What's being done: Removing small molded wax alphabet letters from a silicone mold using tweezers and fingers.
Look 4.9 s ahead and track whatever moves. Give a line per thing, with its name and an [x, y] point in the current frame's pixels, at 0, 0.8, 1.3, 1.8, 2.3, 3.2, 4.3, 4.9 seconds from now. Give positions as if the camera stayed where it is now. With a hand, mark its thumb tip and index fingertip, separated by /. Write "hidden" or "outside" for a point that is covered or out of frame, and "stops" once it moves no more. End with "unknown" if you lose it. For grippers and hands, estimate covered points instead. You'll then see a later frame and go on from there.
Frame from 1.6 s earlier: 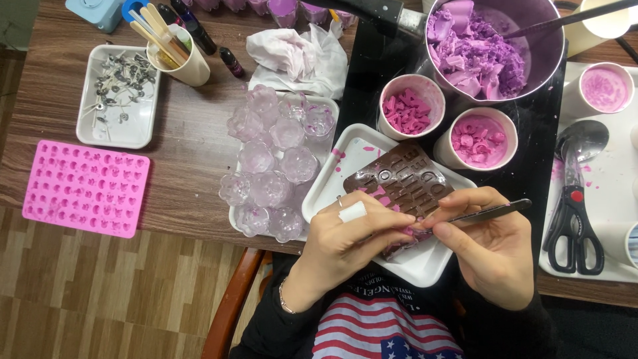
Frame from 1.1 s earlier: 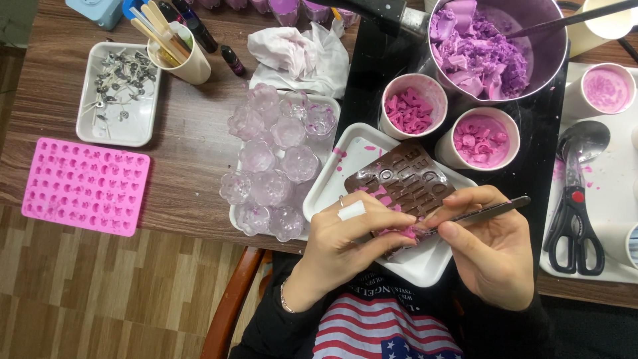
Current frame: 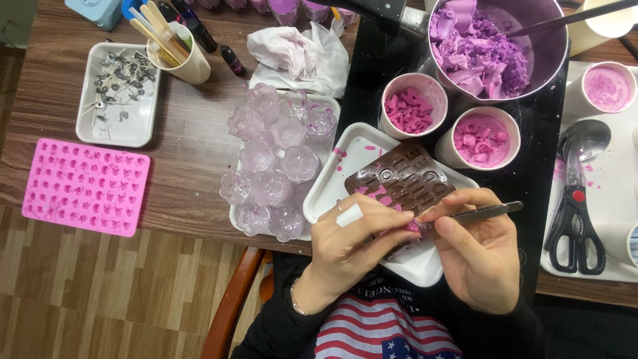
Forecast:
metal tweezers: [473, 215] [472, 215] [474, 215] [477, 219] [481, 224] [484, 223] [459, 226] [461, 231]
pink wax letter: [413, 226] [415, 224] [412, 223] [411, 227] [411, 226] [415, 233] [403, 217] [405, 212]
left hand: [415, 235]/[405, 214] [418, 233]/[406, 209] [417, 234]/[406, 208] [411, 237]/[408, 208] [413, 240]/[399, 218] [414, 245]/[403, 217] [398, 222]/[392, 206] [398, 220]/[397, 201]
right hand: [447, 223]/[451, 199] [448, 222]/[454, 198] [449, 223]/[457, 199] [445, 231]/[453, 204] [441, 232]/[454, 212] [445, 230]/[458, 208] [432, 219]/[425, 204] [421, 220]/[426, 207]

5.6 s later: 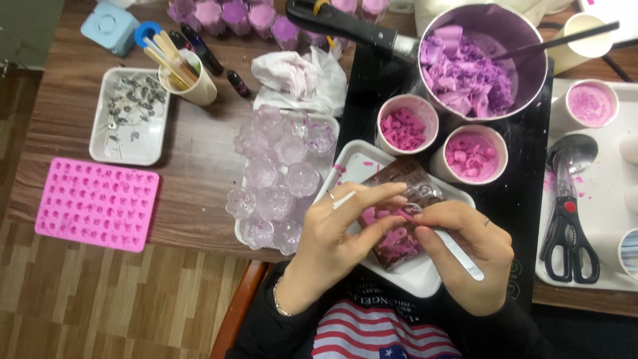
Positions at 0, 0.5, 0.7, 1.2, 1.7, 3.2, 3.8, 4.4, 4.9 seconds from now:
metal tweezers: [451, 245] [454, 229] [453, 228] [445, 230] [436, 237] [426, 241] [430, 245] [439, 236] [431, 242]
pink wax letter: [403, 213] [406, 133] hidden hidden hidden hidden hidden hidden hidden
pink wax letter: hidden hidden hidden hidden hidden [390, 214] [392, 214] [409, 212] [401, 219]
left hand: [400, 222]/[400, 180] [408, 141]/[411, 109] [403, 137]/[409, 104] [379, 214]/[362, 192] [372, 219]/[343, 168] [380, 217]/[366, 195] [379, 217]/[361, 201] [365, 204]/[357, 196] [397, 229]/[397, 212]
right hand: [419, 231]/[419, 217] [424, 218]/[428, 205] [424, 219]/[427, 206] [414, 223]/[414, 206] [413, 228]/[412, 214] [393, 222]/[397, 203] [394, 218]/[398, 204] [406, 215]/[413, 206] [404, 225]/[407, 213]

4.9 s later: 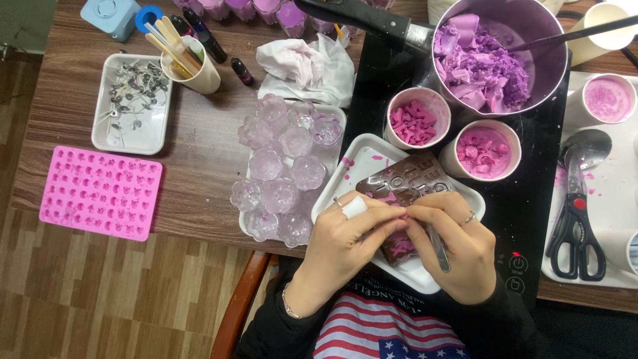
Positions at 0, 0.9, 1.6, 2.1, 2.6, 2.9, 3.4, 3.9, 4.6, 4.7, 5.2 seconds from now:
metal tweezers: [435, 239] [440, 230] [474, 230] [465, 228] [461, 229] [461, 229] [469, 222] [465, 226] [466, 219] [466, 218] [475, 216]
pink wax letter: [405, 215] [396, 213] [393, 214] [397, 217] [394, 222] [394, 223] [396, 216] [401, 223] [407, 225] [406, 228] [424, 225]
left hand: [401, 226]/[400, 209] [389, 222]/[391, 212] [384, 218]/[388, 207] [388, 222]/[390, 212] [388, 223]/[384, 207] [391, 225]/[385, 206] [388, 223]/[395, 207] [390, 225]/[394, 216] [401, 239]/[401, 221] [406, 245]/[406, 209] [414, 237]/[423, 215]
right hand: [407, 221]/[411, 209] [415, 219]/[417, 202] [447, 226]/[452, 215] [441, 224]/[444, 211] [439, 226]/[447, 211] [441, 227]/[449, 212] [458, 219]/[461, 205] [450, 224]/[458, 209] [460, 216]/[460, 209] [463, 215]/[463, 208] [469, 213]/[467, 201]

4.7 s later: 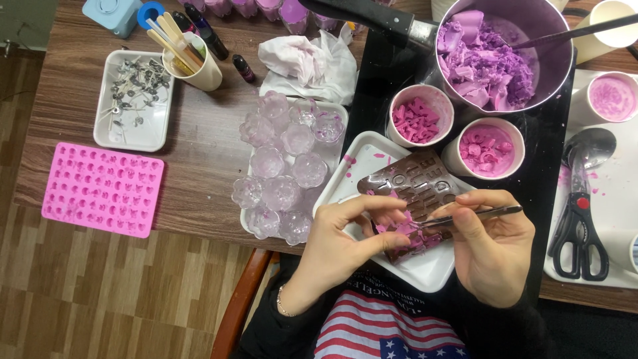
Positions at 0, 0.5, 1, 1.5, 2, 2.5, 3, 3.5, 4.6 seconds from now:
metal tweezers: [467, 215] [475, 213] [497, 206] [494, 208] [454, 214] [458, 212] [437, 223] [423, 224] [444, 220]
brown silicone alphabet mold: [411, 204] [411, 204] [411, 204] [411, 204] [415, 206] [414, 204] [419, 197] stops
pink wax letter: [406, 224] [423, 221] [426, 115] hidden hidden hidden hidden hidden hidden
pink wax letter: hidden hidden hidden hidden hidden [377, 191] [377, 191] [388, 201] [406, 199]
left hand: [405, 241]/[405, 206] [414, 234]/[423, 211] [422, 125]/[428, 106] [405, 143]/[402, 120] [384, 198]/[360, 163] [380, 205]/[372, 178] [382, 207]/[361, 161] [383, 213]/[353, 162] [382, 212]/[361, 171]
right hand: [463, 212]/[464, 205] [469, 210]/[467, 197] [493, 203]/[491, 193] [485, 208]/[488, 192] [430, 219]/[428, 205] [445, 210]/[438, 199] [411, 210]/[412, 188] [393, 210]/[393, 191] [407, 204]/[410, 190]

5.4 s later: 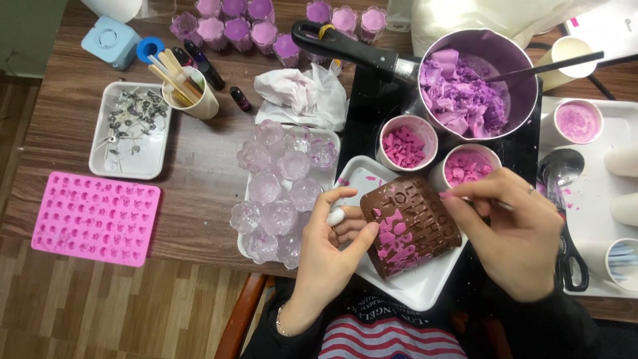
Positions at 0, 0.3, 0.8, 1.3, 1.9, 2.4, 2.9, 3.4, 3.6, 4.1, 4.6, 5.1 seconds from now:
metal tweezers: hidden hidden hidden [422, 238] [419, 239] [431, 232] [444, 237] [464, 228] [493, 217] [476, 214] [469, 217] [469, 218]
pink wax letter: [444, 195] [424, 156] [427, 150] hidden hidden hidden hidden hidden hidden hidden hidden hidden
pink wax letter: hidden hidden hidden [387, 220] [387, 223] [399, 216] [404, 218] [401, 225] [400, 225] [401, 227] [406, 231] [411, 235]
left hand: [374, 229]/[356, 192] [363, 217]/[348, 185] [375, 215]/[361, 183] [373, 218]/[349, 179] [373, 219]/[350, 179] [372, 212]/[360, 197] [409, 229]/[396, 200] [402, 235]/[395, 208] [405, 234]/[396, 208] [404, 237]/[398, 213] [403, 240]/[404, 217] [404, 242]/[408, 219]
right hand: [448, 200]/[452, 187] [425, 160]/[432, 151] [429, 161]/[433, 145] [397, 232]/[396, 210] [395, 233]/[394, 214] [406, 224]/[410, 212] [409, 224]/[412, 212] [440, 221]/[427, 211] [523, 206]/[466, 206] [471, 215]/[468, 202] [459, 220]/[461, 207] [456, 222]/[454, 208]

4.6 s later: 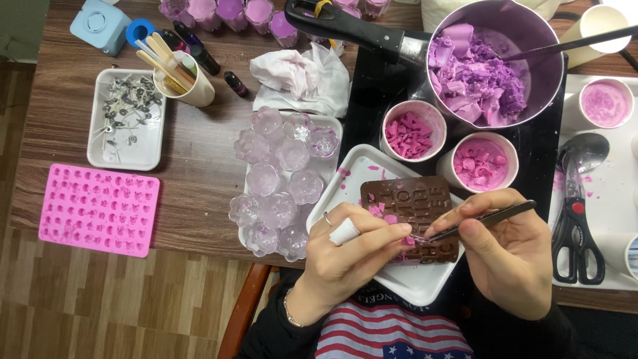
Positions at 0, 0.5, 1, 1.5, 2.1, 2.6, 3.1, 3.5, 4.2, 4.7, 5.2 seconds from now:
metal tweezers: [478, 220] [479, 221] [463, 227] [456, 219] [472, 216] [462, 212] [463, 216] [448, 228] [479, 228] [476, 230] [472, 227]
pink wax letter: [409, 239] [413, 244] [413, 260] [399, 231] [392, 221] [403, 228] [409, 244] [406, 267] [402, 240] [404, 235] [410, 241]
left hand: [405, 247]/[405, 226] [406, 250]/[410, 229] [414, 267]/[411, 243] [404, 240]/[401, 215] [397, 233]/[391, 208] [406, 237]/[390, 214] [403, 259]/[414, 230] [395, 283]/[413, 261] [414, 252]/[394, 228] [418, 248]/[394, 224] [424, 252]/[401, 229]
right hand: [467, 223]/[470, 208] [464, 225]/[462, 210] [464, 223]/[453, 210] [435, 222]/[437, 205] [453, 217]/[456, 202] [455, 212]/[451, 197] [456, 216]/[448, 201] [440, 231]/[427, 219] [470, 228]/[467, 214] [469, 228]/[470, 222] [469, 226]/[466, 218]

